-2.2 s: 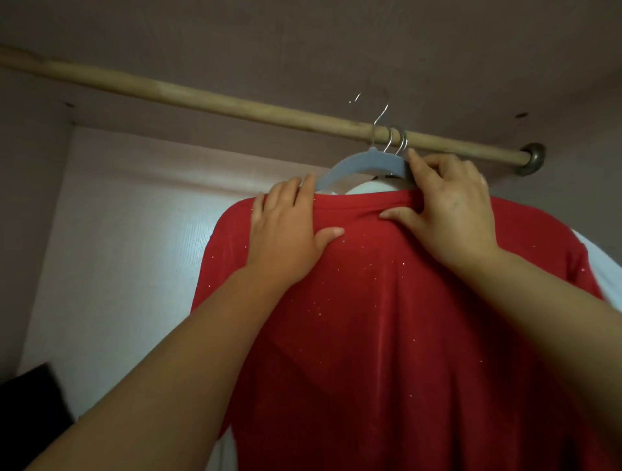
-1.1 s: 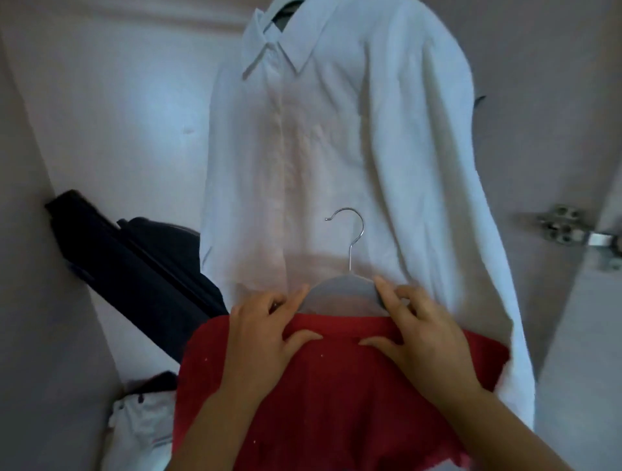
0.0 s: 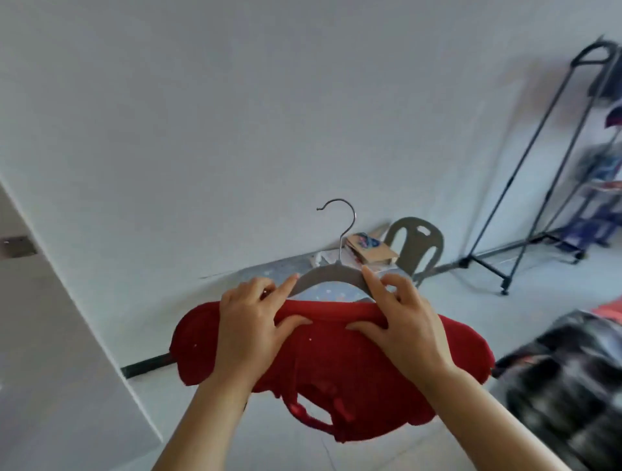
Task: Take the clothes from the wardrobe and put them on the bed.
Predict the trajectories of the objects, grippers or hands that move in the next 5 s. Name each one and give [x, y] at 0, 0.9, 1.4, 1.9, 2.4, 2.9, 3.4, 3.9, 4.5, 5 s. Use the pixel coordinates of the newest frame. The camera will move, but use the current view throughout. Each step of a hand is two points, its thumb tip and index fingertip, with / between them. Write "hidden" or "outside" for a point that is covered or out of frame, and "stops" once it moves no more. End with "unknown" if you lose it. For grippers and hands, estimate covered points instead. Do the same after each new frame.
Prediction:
red top on a hanger: [330, 364] outside outside outside outside outside hidden hidden hidden hidden
left hand: [311, 313]/[296, 277] outside outside outside outside [605, 283]/[589, 276] [450, 277]/[427, 268] [283, 390]/[236, 393] outside unknown
right hand: [345, 326]/[363, 269] outside outside outside outside outside [481, 269]/[462, 258] [319, 330]/[286, 320] [59, 430]/outside outside

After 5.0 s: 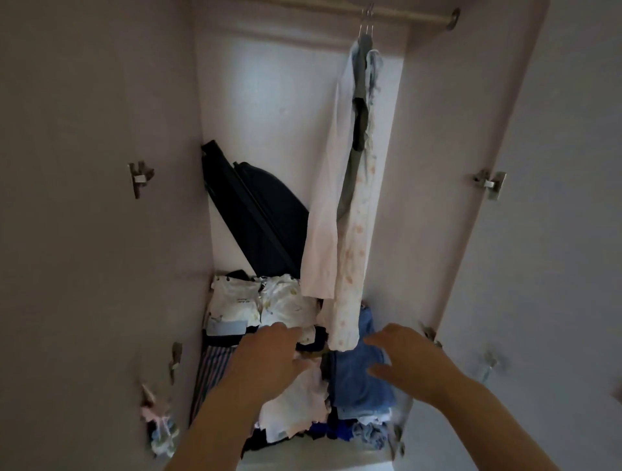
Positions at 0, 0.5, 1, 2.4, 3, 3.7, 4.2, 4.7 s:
white button-up shirt on a hanger: [328, 185] [328, 185] [328, 185] [365, 133] [365, 124] [358, 228] [416, 336] hidden
left hand: [314, 352]/[306, 326] [316, 231]/[304, 215] [296, 152]/[290, 134] [349, 67]/[343, 42] [353, 56]/[345, 23] [349, 170]/[342, 148] [411, 256]/[416, 222] unknown
right hand: [363, 358]/[356, 328] [331, 233]/[326, 214] [296, 123]/[290, 100] [365, 81]/[376, 49] [375, 56]/[392, 21] [375, 173]/[391, 153] [454, 276]/[494, 248] unknown

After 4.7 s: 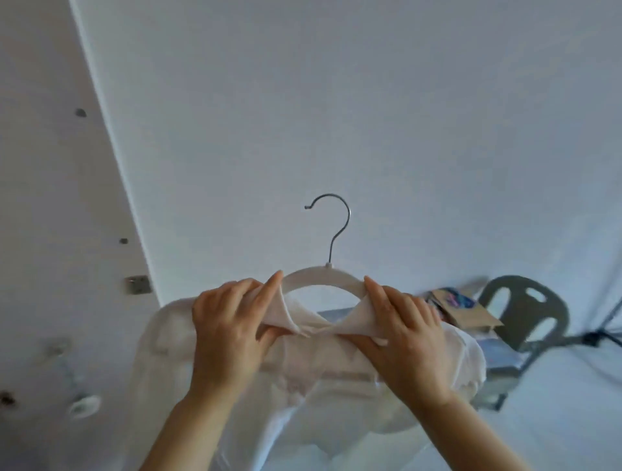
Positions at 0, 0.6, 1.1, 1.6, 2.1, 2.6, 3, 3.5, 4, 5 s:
white button-up shirt on a hanger: [316, 388] outside outside outside outside outside outside hidden hidden hidden
left hand: [287, 322]/[277, 270] outside outside outside outside outside outside outside/[604, 381] outside outside
right hand: [344, 322]/[367, 274] outside outside outside outside outside outside outside [426, 464]/[381, 428] outside

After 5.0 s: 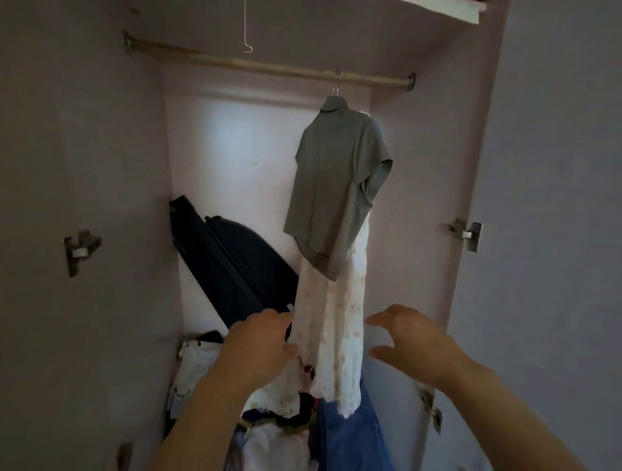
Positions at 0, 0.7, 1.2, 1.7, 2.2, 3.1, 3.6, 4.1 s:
grey-green short-sleeved shirt on a hanger: [335, 189] [335, 189] [315, 152] [320, 146] [322, 149] [345, 262] [438, 405] outside
left hand: [307, 336]/[298, 315] [311, 184]/[301, 161] [310, 154]/[301, 136] [321, 124]/[310, 100] [319, 117]/[309, 85] [340, 249]/[336, 223] [420, 353]/[413, 307] outside
right hand: [362, 344]/[356, 309] [316, 177]/[312, 159] [332, 125]/[337, 99] [338, 128]/[350, 103] [332, 115]/[344, 90] [362, 252]/[377, 229] [463, 364]/[485, 323] unknown

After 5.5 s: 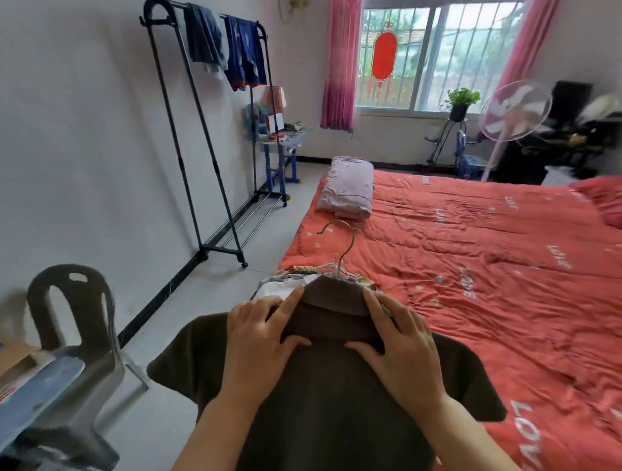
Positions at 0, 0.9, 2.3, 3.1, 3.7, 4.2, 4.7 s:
grey-green short-sleeved shirt on a hanger: [326, 398] [331, 288] hidden hidden hidden hidden hidden
left hand: [306, 334]/[295, 285] [319, 261]/[317, 236] outside unknown
right hand: [351, 336]/[367, 287] [337, 262]/[347, 239] outside unknown

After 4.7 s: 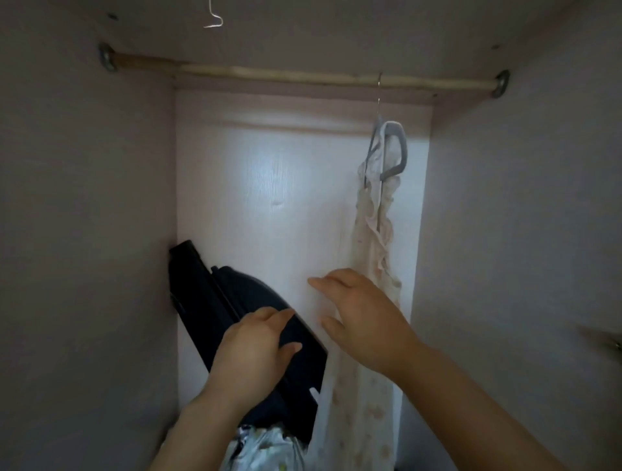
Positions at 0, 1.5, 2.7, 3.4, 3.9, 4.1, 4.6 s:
cream floral dress on a hanger: [369, 291] [339, 285] outside hidden hidden hidden hidden
left hand: [305, 331]/[297, 290] [321, 207]/[305, 175] outside unknown
right hand: [315, 311]/[304, 272] [382, 214]/[393, 178] unknown

